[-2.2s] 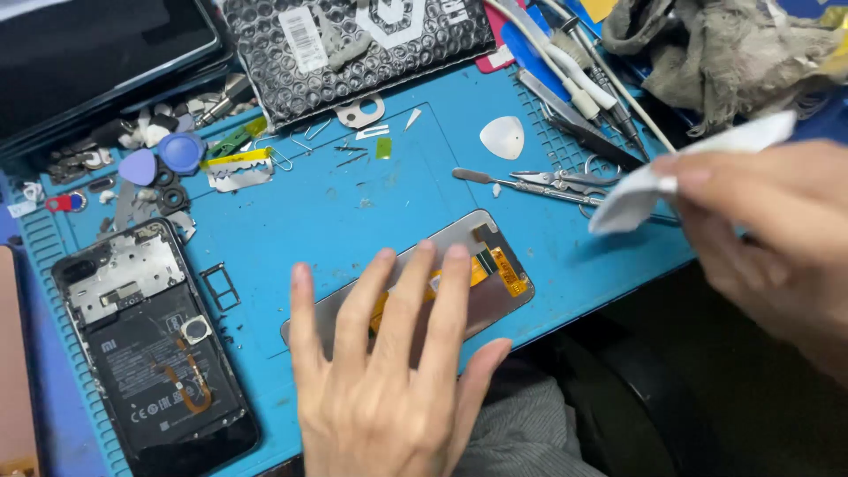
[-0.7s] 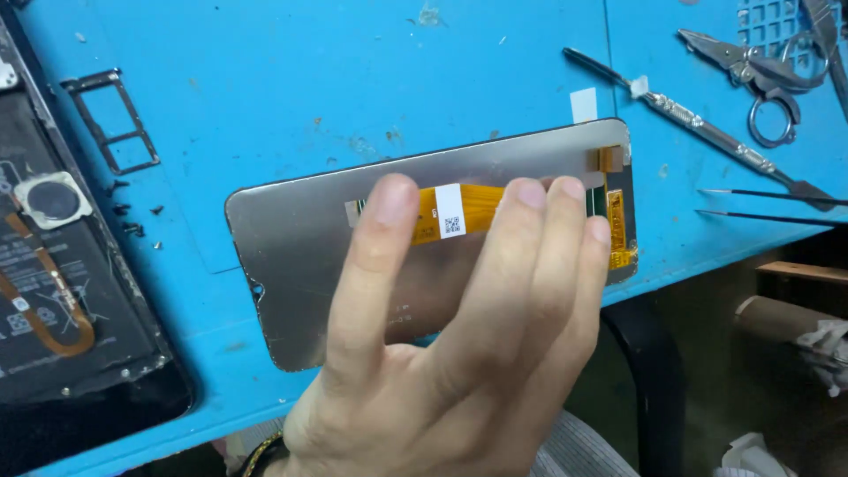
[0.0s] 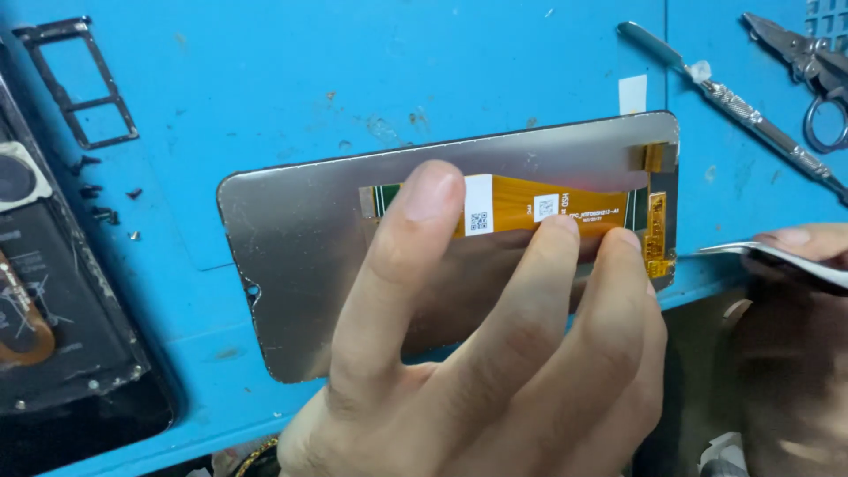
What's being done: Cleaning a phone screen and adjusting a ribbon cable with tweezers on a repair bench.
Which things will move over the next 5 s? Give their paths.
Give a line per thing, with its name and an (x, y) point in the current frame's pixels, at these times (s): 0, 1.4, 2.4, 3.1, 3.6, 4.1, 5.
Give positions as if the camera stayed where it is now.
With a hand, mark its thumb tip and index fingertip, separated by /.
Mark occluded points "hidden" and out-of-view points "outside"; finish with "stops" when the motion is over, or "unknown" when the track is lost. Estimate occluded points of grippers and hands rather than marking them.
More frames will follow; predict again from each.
black curved tweezers: (788, 261) (779, 281) (770, 286) (776, 276) (775, 249) (770, 250) (769, 243)
left hand: (605, 254)/(619, 218) (602, 274)/(610, 242) (588, 275)/(597, 247) (583, 281)/(588, 252) (594, 285)/(601, 261) (601, 290)/(604, 268) (619, 303)/(620, 283)
right hand: (768, 275)/(783, 242) (808, 291)/(801, 261) (798, 294)/(786, 264) (806, 284)/(791, 253) (786, 252)/(778, 216) (790, 246)/(782, 216) (794, 238)/(724, 218)

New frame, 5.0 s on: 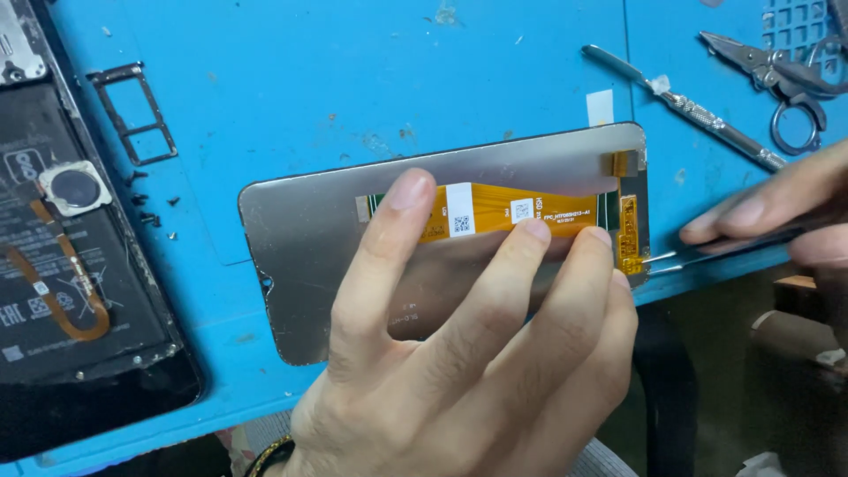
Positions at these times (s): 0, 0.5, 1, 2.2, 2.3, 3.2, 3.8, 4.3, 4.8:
black curved tweezers: (762, 242) (748, 227) (755, 234) (785, 253) (806, 234) outside outside (798, 245) (741, 326)
small piece of yellow-green tape: (635, 265) (635, 265) (638, 268) (674, 273) (682, 251) outside (488, 17) (486, 29) (486, 29)
left hand: (589, 289)/(589, 270) (591, 293)/(591, 275) (582, 298)/(582, 279) (613, 323)/(621, 311) (617, 371)/(624, 362) (702, 431)/outside (720, 314)/outside (614, 309)/(602, 249) (620, 310)/(627, 273)
right hand: (785, 237)/(717, 219) (767, 195)/(709, 205) (774, 204)/(709, 221) (827, 225)/(766, 213) outside/(811, 200) outside outside (789, 257)/(777, 219) (749, 360)/(741, 284)

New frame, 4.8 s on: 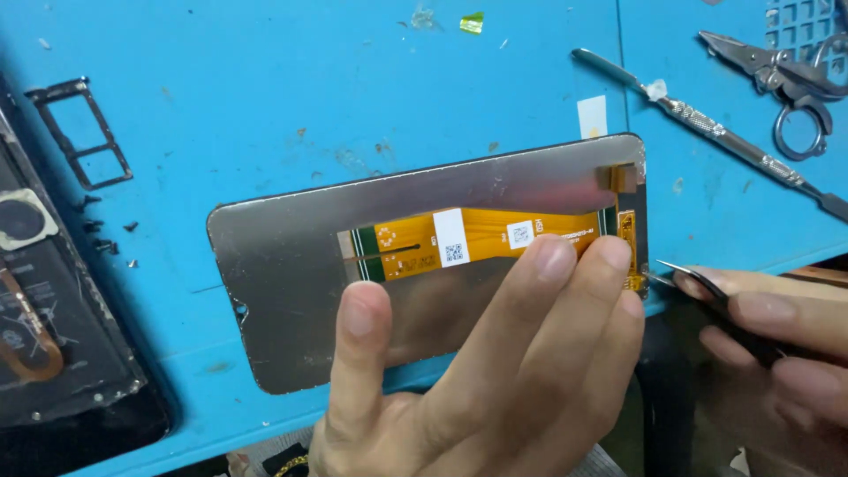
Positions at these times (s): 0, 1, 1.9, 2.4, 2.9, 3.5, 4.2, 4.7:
black curved tweezers: (745, 329) hidden (695, 336) (740, 331) (721, 321) (695, 307) (718, 267) (771, 194)
strip of yellow-green tape: (627, 241) (627, 241) (627, 241) (627, 241) (627, 241) (647, 238) (663, 241) (698, 179)
left hand: (620, 326)/(629, 290) (588, 327)/(589, 298) (596, 332)/(592, 303) (593, 338)/(589, 312) (587, 341)/(587, 315) (604, 346)/(602, 321) (620, 350)/(622, 328) (642, 364)/(647, 343)

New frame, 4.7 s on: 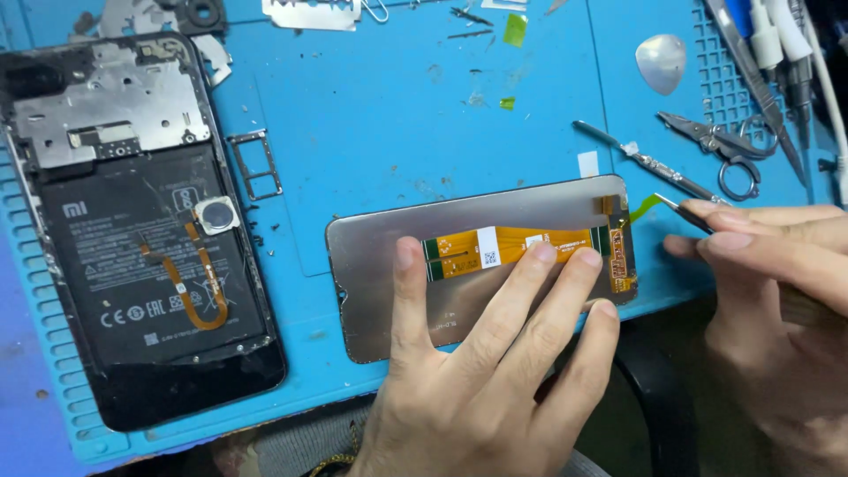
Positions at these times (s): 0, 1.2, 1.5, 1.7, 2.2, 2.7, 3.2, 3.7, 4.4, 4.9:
black curved tweezers: (702, 223) (697, 171) (646, 150) (654, 163) (786, 107) (739, 129) (732, 127) stops
strip of yellow-green tape: (644, 208) (505, 68) (495, 77) stops
left hand: (605, 328)/(607, 313) (632, 401)/(578, 326) (680, 311)/(465, 61) (710, 286)/(502, 39) (676, 289)/(480, 45) (699, 439)/(626, 267) (605, 373)/(590, 317) (609, 412)/(575, 328) unknown
right hand: (714, 233)/(717, 250) (650, 132)/(554, 123) (619, 135)/(545, 129) (596, 154)/(537, 129) (717, 126)/(723, 59) (741, 158)/(765, 119) outside (808, 19)/outside unknown

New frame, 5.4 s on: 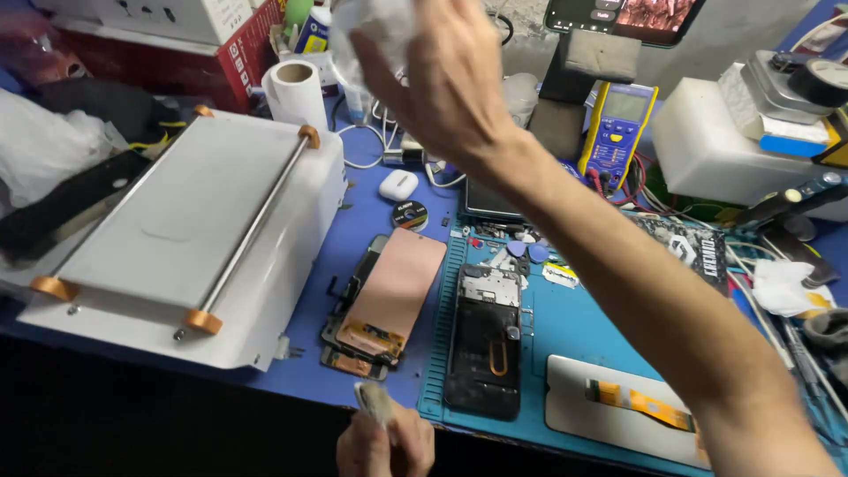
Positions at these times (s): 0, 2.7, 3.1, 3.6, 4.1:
white toothbrush: (372, 403) outside outside outside (774, 441)
clear spray bottle: (371, 40) (467, 129) hidden hidden hidden
left hand: (374, 421)/(414, 452) outside outside (706, 429)/(708, 423) (697, 464)/(689, 442)
right hand: (366, 36)/(390, 9) outside/(622, 432) outside outside (820, 431)/(798, 426)

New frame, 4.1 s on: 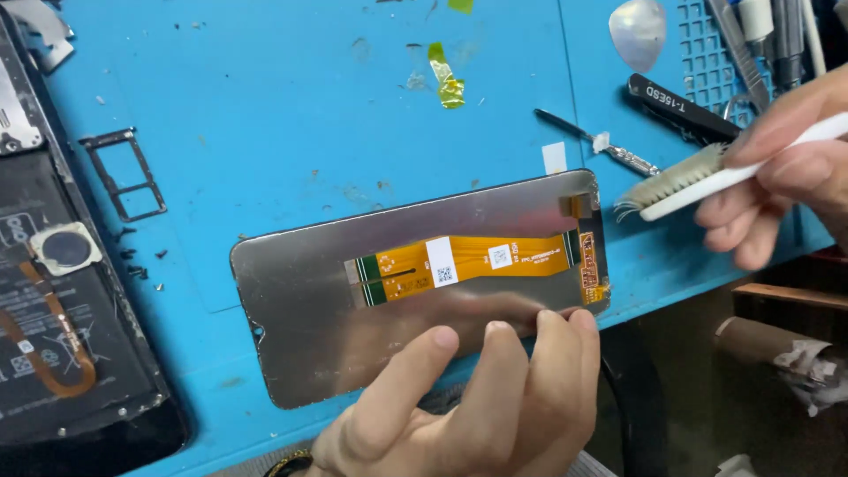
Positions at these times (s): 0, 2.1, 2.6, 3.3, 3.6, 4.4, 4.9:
white toothbrush: (689, 192) hidden hidden (659, 151) (625, 189) (587, 207) (543, 189)
left hand: (584, 346)/(573, 326) (582, 324)/(589, 318) (581, 328)/(594, 324) (646, 352)/(626, 277) (654, 345)/(565, 207) (654, 353)/(558, 221) (657, 352)/(558, 222)

